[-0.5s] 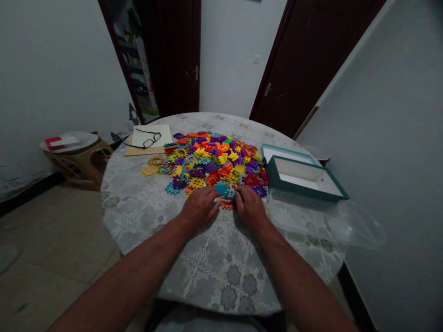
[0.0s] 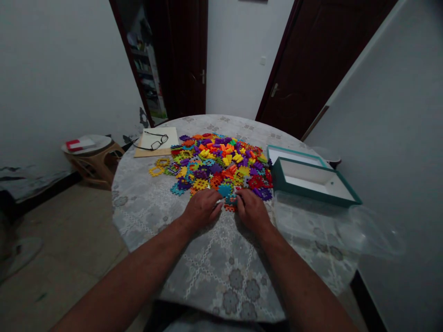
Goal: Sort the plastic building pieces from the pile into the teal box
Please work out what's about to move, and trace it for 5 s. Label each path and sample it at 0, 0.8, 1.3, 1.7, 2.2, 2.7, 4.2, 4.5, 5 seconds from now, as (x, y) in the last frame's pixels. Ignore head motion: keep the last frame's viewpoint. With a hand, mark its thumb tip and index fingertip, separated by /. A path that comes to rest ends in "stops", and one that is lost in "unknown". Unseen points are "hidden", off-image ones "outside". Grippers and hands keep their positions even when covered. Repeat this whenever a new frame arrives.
left hand: (222, 203)/(222, 201) (222, 205)/(221, 206) (223, 206)/(220, 207) (224, 207)/(221, 208) (224, 206)/(221, 209) (223, 205)/(220, 209) (223, 207)/(219, 210) (222, 206)/(220, 210) (225, 206)/(228, 192)

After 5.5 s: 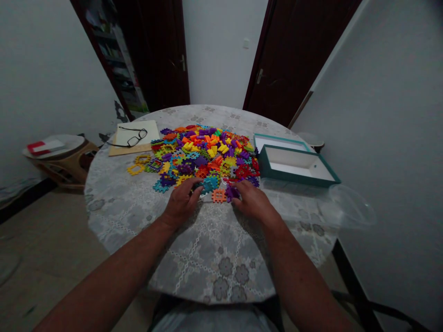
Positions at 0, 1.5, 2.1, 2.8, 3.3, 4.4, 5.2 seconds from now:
purple triangular piece: (231, 192) (214, 195) (213, 197) (229, 194) (229, 187) (278, 184) (269, 186)
blue square frame piece: (200, 188) (210, 197) stops
left hand: (201, 188)/(202, 182) (212, 199)/(211, 194) (210, 201)/(210, 197) (208, 199)/(209, 195) (209, 200)/(211, 196) (205, 199)/(209, 195) (205, 201)/(209, 198)
right hand: (234, 198)/(231, 188) (217, 199)/(210, 196) (216, 202)/(209, 198) (229, 201)/(228, 191) (233, 191)/(226, 185) (283, 184)/(274, 183) (275, 183)/(272, 180)

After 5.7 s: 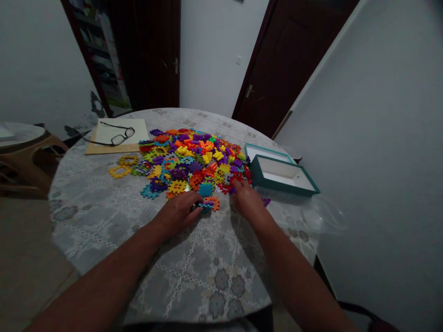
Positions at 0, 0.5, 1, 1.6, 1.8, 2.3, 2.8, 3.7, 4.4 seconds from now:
blue square frame piece: (206, 206) (206, 206) (205, 205) (206, 205) (206, 205) (206, 206) (208, 217) (206, 213) (209, 215)
salmon orange square piece: (214, 203) (214, 203) (214, 203) hidden hidden hidden (212, 208) (208, 209) (210, 211)
small purple block: hidden (243, 173) (257, 150) stops
left hand: (201, 208)/(204, 205) (201, 208)/(205, 205) (200, 208)/(203, 205) (200, 208)/(203, 205) (200, 208)/(202, 206) (201, 210)/(203, 207) (202, 219)/(206, 215) stops
right hand: (237, 194)/(233, 186) (240, 176)/(237, 172) (233, 166)/(230, 161) (214, 193)/(209, 184) (215, 192)/(210, 188) (215, 193)/(209, 184) (219, 213)/(214, 208) (212, 210)/(209, 213) (212, 199)/(208, 184)

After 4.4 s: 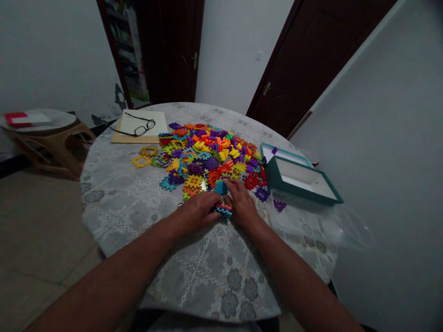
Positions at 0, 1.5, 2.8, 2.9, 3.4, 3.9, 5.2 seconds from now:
solid turquoise square piece: (220, 188) (222, 204) (222, 206) (223, 208) (223, 209) hidden hidden
green square frame piece: hidden (222, 187) (221, 203) (222, 205) (221, 206) (220, 206) hidden
left hand: (218, 214)/(221, 210) (217, 211)/(219, 207) (213, 212)/(225, 190) (213, 214)/(226, 188) (213, 217)/(226, 192) (211, 217)/(227, 192) (217, 200)/(222, 189)
right hand: (227, 196)/(223, 181) (229, 193)/(226, 181) (221, 213)/(218, 204) (221, 215)/(217, 207) (224, 217)/(223, 212) (225, 217)/(224, 210) (266, 168)/(270, 171)

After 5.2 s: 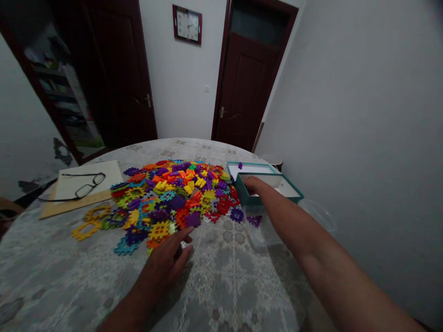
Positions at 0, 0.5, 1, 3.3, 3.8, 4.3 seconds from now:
left hand: (189, 246)/(193, 230) (190, 245)/(191, 238) (183, 242)/(183, 240) (179, 242)/(182, 240) (163, 232)/(167, 229) (144, 257)/(144, 243)
right hand: (237, 187)/(241, 189) (237, 187)/(239, 187) (242, 194)/(242, 191) (240, 193)/(242, 188) (235, 188)/(233, 186) (185, 266)/(176, 259)

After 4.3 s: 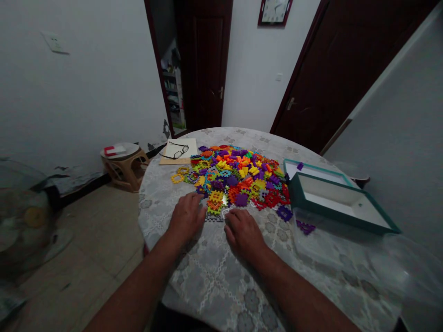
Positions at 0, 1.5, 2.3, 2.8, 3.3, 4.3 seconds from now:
solid purple square piece: (242, 199) (250, 210) (250, 210) (250, 209) (251, 215) (241, 216)
left hand: (204, 206)/(206, 197) (230, 210)/(231, 209) (231, 222)/(233, 219) (233, 219)/(236, 219) (233, 220)/(237, 218) (232, 220)/(239, 215)
right hand: (228, 227)/(224, 219) (254, 207)/(248, 205) (254, 212)/(255, 209) (258, 213)/(258, 212) (260, 215)/(258, 211) (240, 218)/(234, 217)

